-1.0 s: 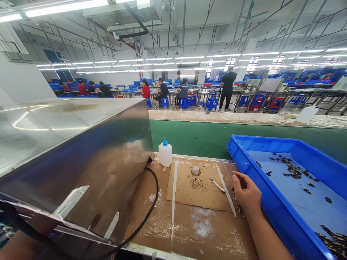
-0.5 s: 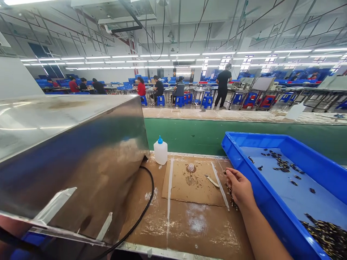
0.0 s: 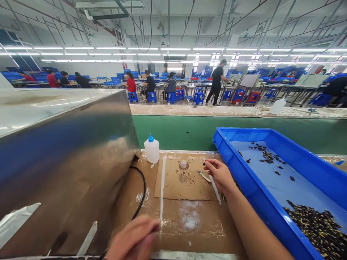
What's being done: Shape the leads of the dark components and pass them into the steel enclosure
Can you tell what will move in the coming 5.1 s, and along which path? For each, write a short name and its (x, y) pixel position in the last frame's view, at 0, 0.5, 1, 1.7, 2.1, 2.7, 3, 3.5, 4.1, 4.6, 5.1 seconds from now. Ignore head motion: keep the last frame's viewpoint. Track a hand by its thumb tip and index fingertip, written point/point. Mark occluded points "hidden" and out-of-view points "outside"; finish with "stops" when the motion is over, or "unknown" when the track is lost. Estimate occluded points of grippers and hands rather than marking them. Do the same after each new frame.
small black and gold component: (204, 164) (187, 161) (189, 160) (185, 162) (184, 162) (186, 163) (183, 167) stops
right hand: (205, 162)/(205, 162) (188, 160)/(188, 158) (190, 160)/(188, 158) (188, 161)/(183, 161) (188, 161)/(183, 162) (189, 163)/(188, 162) (187, 170)/(184, 168) (184, 169)/(183, 167) (185, 171)/(183, 170) stops

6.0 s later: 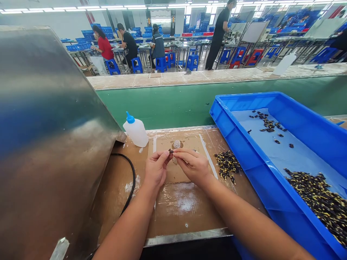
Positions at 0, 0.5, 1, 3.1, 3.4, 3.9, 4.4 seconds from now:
small black and gold component: (172, 151) (174, 150) (174, 149) outside hidden hidden hidden
small flat dark piece: (170, 151) (172, 150) (172, 149) outside hidden hidden hidden
right hand: (179, 156)/(172, 156) (180, 155)/(174, 154) (179, 153)/(176, 150) outside outside outside outside

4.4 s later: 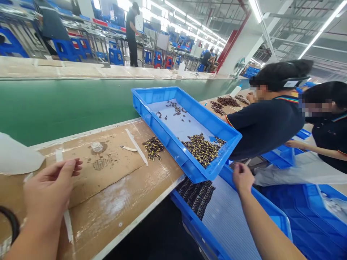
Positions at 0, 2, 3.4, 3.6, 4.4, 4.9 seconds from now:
small black and gold component: hidden hidden (91, 151) (92, 151) (91, 148) (94, 142)

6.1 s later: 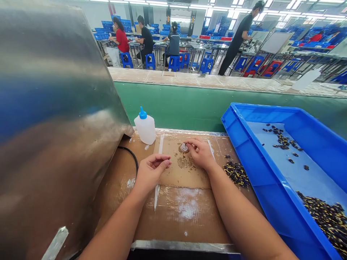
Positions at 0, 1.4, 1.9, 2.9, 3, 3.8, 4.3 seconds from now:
small black and gold component: (185, 144) (176, 168) (176, 167) (175, 165) (176, 165) (176, 162) (187, 157)
small flat dark piece: hidden (168, 162) (170, 164) (173, 165) (174, 165) (175, 161) (187, 157)
left hand: (171, 160)/(169, 158) (168, 164)/(165, 162) (170, 165)/(167, 162) (172, 165)/(169, 163) (172, 165)/(170, 163) (175, 166)/(176, 163) (176, 169)/(180, 170)
right hand: (188, 144)/(184, 143) (179, 175)/(177, 168) (179, 173)/(177, 168) (182, 172)/(176, 167) (182, 171)/(176, 166) (183, 169)/(178, 168) (190, 159)/(189, 153)

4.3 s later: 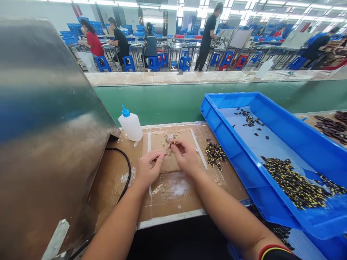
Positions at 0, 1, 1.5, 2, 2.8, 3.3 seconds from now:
white glue bottle with blue cap: (131, 126) (131, 126) (131, 126) (131, 126) (131, 126) (178, 124)

